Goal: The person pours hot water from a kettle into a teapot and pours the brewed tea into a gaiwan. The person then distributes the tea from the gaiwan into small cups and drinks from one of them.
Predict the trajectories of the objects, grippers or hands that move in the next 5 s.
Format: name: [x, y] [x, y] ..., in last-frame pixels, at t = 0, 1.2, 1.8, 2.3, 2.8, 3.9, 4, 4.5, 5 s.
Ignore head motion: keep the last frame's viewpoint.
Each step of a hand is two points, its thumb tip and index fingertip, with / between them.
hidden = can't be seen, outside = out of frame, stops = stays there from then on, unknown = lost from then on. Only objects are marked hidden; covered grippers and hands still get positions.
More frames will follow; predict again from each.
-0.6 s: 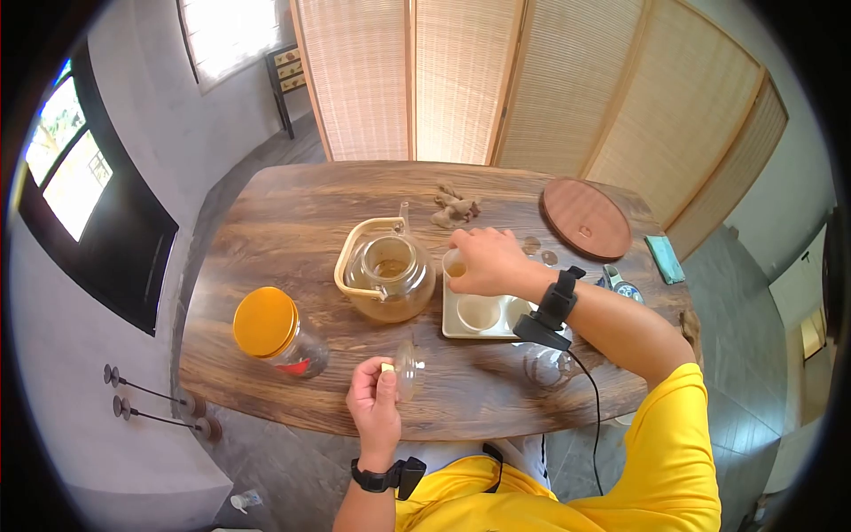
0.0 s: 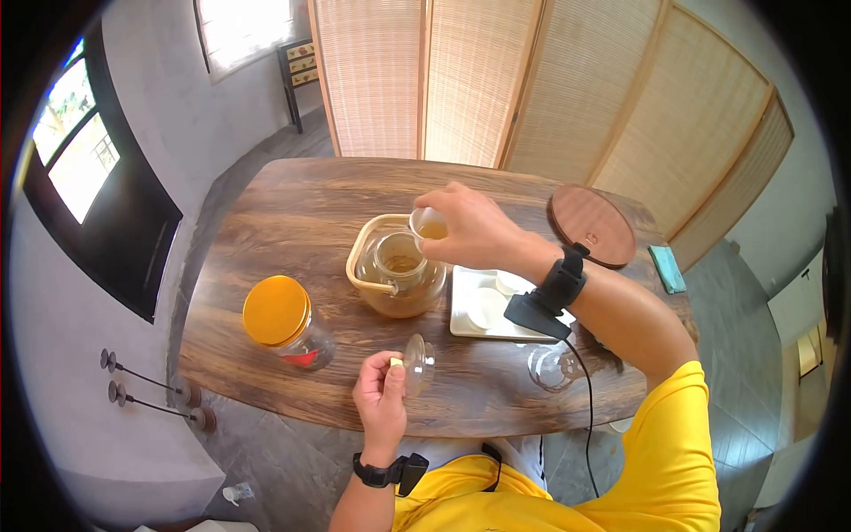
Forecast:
small white teacup: [429, 225] [413, 227] [403, 216] [394, 206] [415, 232] [466, 266] stops
glass teapot lid: [416, 364] [412, 368] [409, 369] [410, 369] [413, 370] [419, 365] [420, 365] [415, 286] [408, 250]
left hand: [396, 367]/[397, 359] [398, 370]/[397, 360] [397, 371]/[397, 360] [396, 371]/[398, 360] [398, 370]/[399, 360] [399, 366]/[398, 357] [399, 366]/[399, 357] [403, 284]/[387, 277] [404, 242]/[386, 239]
right hand: [427, 242]/[424, 207] [426, 242]/[412, 216] [409, 227]/[387, 206] [393, 236]/[379, 216] [423, 249]/[410, 215] [459, 290]/[473, 252] [460, 279]/[474, 243] [532, 317]/[530, 305] [539, 329]/[541, 320]

